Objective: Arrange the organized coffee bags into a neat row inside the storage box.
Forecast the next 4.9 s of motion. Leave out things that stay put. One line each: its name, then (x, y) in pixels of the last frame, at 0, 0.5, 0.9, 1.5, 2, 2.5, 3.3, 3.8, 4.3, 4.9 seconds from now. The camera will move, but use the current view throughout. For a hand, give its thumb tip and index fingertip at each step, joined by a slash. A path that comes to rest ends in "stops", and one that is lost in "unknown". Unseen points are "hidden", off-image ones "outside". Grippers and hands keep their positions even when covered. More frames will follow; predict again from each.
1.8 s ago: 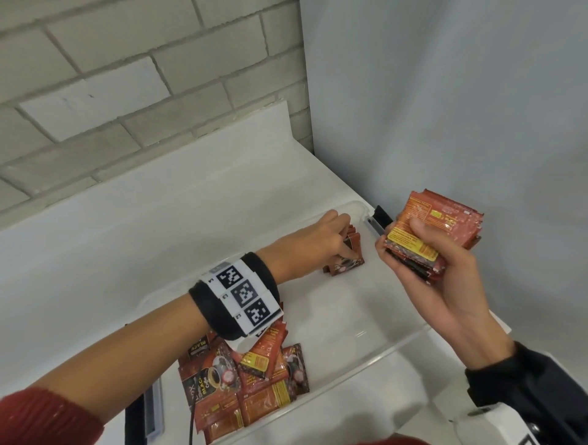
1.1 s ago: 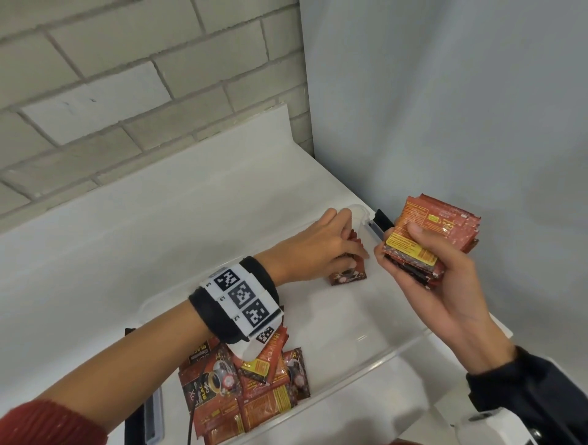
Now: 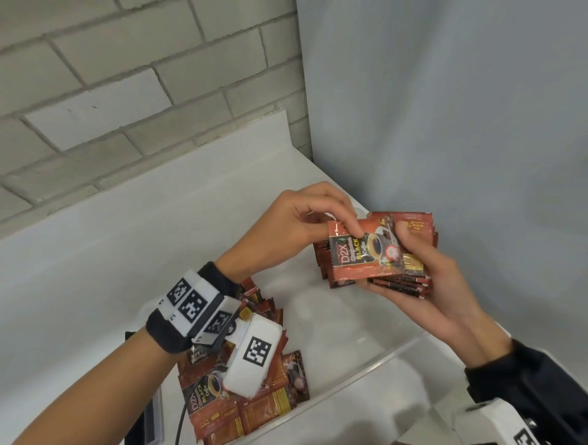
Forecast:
stack of red coffee sachets: (410, 254) (413, 246) (436, 238) (433, 239) (431, 240) (431, 241) (411, 248) (396, 255) (412, 255) (428, 245)
red coffee sachet: (366, 249) (359, 236) (349, 249) (348, 270) (352, 272) (349, 271) (348, 267) hidden hidden hidden
red coffee sachet: hidden hidden hidden hidden hidden hidden (399, 235) (366, 233) (375, 245) (362, 231)
left hand: (344, 227)/(356, 230) (342, 213)/(347, 188) (337, 243)/(354, 237) (342, 271)/(357, 264) (344, 276)/(361, 268) (340, 276)/(361, 264) (370, 213)/(377, 208) (359, 233)/(368, 224) (349, 197)/(355, 183) (353, 227)/(355, 221)
right hand: (399, 227)/(370, 223) (390, 237)/(373, 221) (422, 219)/(419, 219) (421, 219)/(413, 215) (421, 218)/(410, 214) (422, 219)/(407, 215) (400, 227)/(378, 211) (430, 211)/(356, 217) (384, 239)/(374, 217) (402, 221)/(397, 210)

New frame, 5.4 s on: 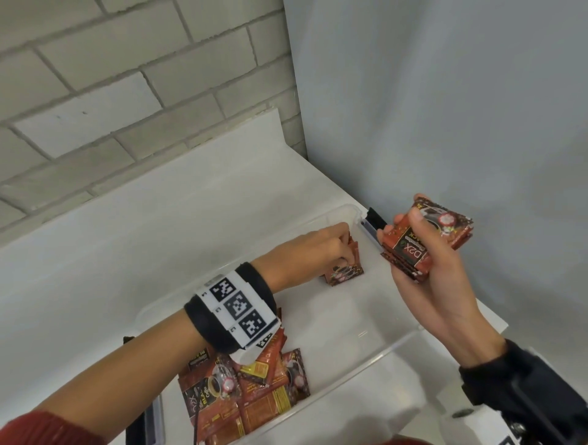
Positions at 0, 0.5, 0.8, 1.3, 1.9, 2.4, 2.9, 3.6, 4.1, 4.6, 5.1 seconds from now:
stack of red coffee sachets: (426, 237) (424, 237) (423, 238) (417, 237) (408, 242) (405, 246) (410, 244) (423, 240) (422, 242) (420, 242) (416, 241)
red coffee sachet: hidden hidden hidden (417, 235) (394, 227) (353, 235) (354, 241) (347, 271) (349, 274) stops
left hand: (341, 265)/(335, 268) (345, 266)/(353, 264) (340, 264)/(361, 262) (353, 267)/(367, 264) (363, 206)/(369, 207) (346, 207)/(369, 192) (342, 241)/(359, 214) (339, 269)/(365, 259) (348, 275)/(367, 264) (350, 279)/(364, 273) (350, 284)/(366, 273)
right hand: (420, 215)/(416, 210) (416, 212)/(408, 199) (416, 212)/(409, 195) (433, 209)/(404, 204) (397, 221)/(377, 204) (377, 222)/(364, 207) (378, 237)/(379, 201) (410, 216)/(410, 196) (409, 214)/(407, 197) (417, 211)/(406, 199) (419, 210)/(403, 201)

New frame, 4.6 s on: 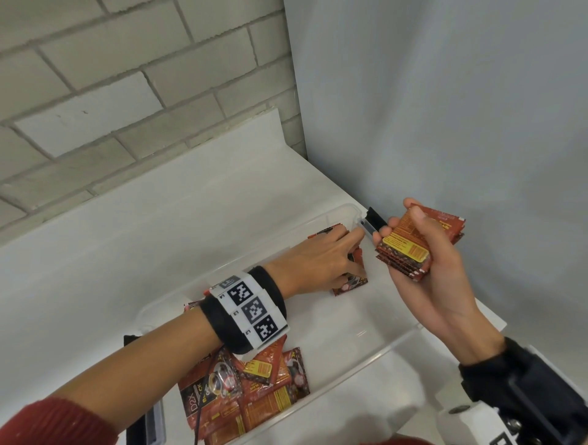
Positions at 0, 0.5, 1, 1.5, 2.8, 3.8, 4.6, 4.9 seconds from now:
stack of red coffee sachets: (420, 241) (416, 240) (397, 240) (395, 258) (409, 248) (408, 249) (395, 249) (389, 248)
red coffee sachet: hidden hidden (389, 228) (375, 219) (348, 254) (352, 270) (349, 276) (348, 273)
left hand: (349, 279)/(364, 272) (350, 283)/(366, 272) (354, 237)/(353, 240) (353, 221)/(364, 201) (334, 250)/(350, 243) (340, 285)/(356, 278) (355, 265)/(353, 261) (345, 209)/(353, 212)
right hand: (417, 210)/(406, 199) (419, 209)/(403, 200) (390, 225)/(375, 206) (403, 207)/(357, 207) (389, 223)/(389, 202) (400, 216)/(391, 203) (391, 234)/(375, 204) (381, 229)/(368, 207)

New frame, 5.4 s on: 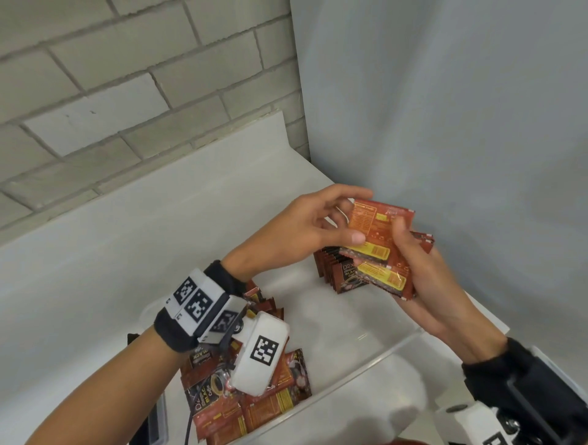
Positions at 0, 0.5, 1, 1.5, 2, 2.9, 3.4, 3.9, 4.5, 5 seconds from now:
stack of red coffee sachets: (395, 270) (390, 273) (401, 267) (415, 252) (413, 253) (406, 254) (391, 253) (393, 267) (395, 262) (406, 255)
red coffee sachet: (377, 231) (362, 253) (368, 254) (350, 254) (353, 274) (355, 280) (355, 282) hidden hidden hidden
red coffee sachet: hidden hidden hidden hidden hidden hidden (378, 244) (381, 233) (370, 244) (367, 252)
left hand: (362, 236)/(373, 199) (351, 240)/(364, 240) (363, 251)/(357, 207) (338, 245)/(359, 231) (349, 281)/(368, 271) (354, 278)/(364, 275) (350, 246)/(351, 245) (364, 236)/(365, 224) (349, 236)/(351, 229) (356, 240)/(343, 202)
right hand: (399, 218)/(362, 214) (377, 238)/(349, 226) (376, 245)/(365, 219) (423, 209)/(405, 208) (423, 212)/(404, 208) (401, 240)/(388, 207) (377, 234)/(365, 216) (392, 219)/(368, 214) (417, 204)/(357, 226) (372, 242)/(368, 214)

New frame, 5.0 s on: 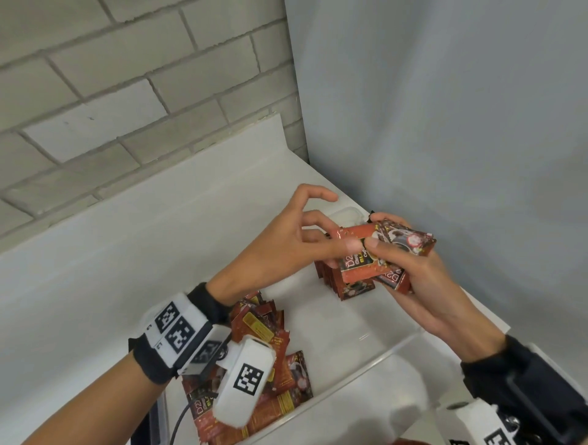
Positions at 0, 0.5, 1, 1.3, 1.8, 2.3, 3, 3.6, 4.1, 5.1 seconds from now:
stack of red coffee sachets: (404, 255) (425, 248) (425, 249) (423, 247) (412, 245) (402, 257) (394, 261) (422, 250) (422, 252) (379, 234)
red coffee sachet: (365, 253) (351, 276) (356, 279) (362, 278) (355, 281) (355, 281) hidden hidden hidden hidden
red coffee sachet: hidden hidden hidden hidden (410, 242) (390, 238) (358, 239) (353, 275) (360, 281) (357, 283)
left hand: (354, 241)/(341, 204) (345, 269)/(360, 270) (350, 274)/(367, 278) (357, 281)/(369, 282) (366, 268)/(372, 259) (371, 250)/(365, 229) (348, 236)/(353, 216) (351, 281)/(371, 269) (350, 288)/(370, 282) (344, 210)/(359, 242)
right hand: (370, 243)/(366, 215) (439, 207)/(419, 207) (437, 208)/(416, 205) (420, 227)/(405, 199) (400, 225)/(393, 202) (381, 229)/(372, 210) (368, 242)/(360, 224) (415, 218)/(406, 207) (415, 218)/(403, 207) (377, 245)/(368, 226)

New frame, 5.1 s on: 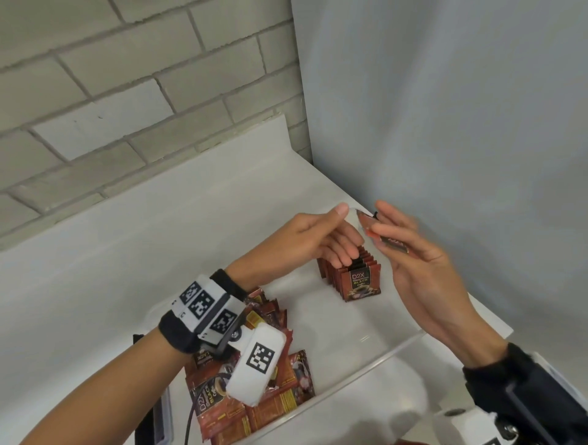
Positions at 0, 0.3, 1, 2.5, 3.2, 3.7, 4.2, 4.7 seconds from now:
stack of red coffee sachets: (384, 234) (372, 239) (360, 265) (359, 283) stops
row of red coffee sachets: (351, 273) (351, 273) (351, 273) (346, 261) (344, 264) (338, 259) (345, 266) (345, 267)
left hand: (349, 210)/(363, 243) (350, 234)/(361, 230) (346, 264)/(350, 246) (331, 292)/(357, 268) (334, 302)/(355, 280) (330, 298)/(345, 258) (339, 322)/(361, 292) (313, 298)/(331, 274)
right hand: (381, 245)/(373, 227) (378, 261)/(361, 243) (382, 250)/(393, 239) (354, 296)/(353, 296) (361, 293)/(356, 277) (348, 283)/(327, 237) (367, 296)/(364, 286) (360, 297)/(362, 300)

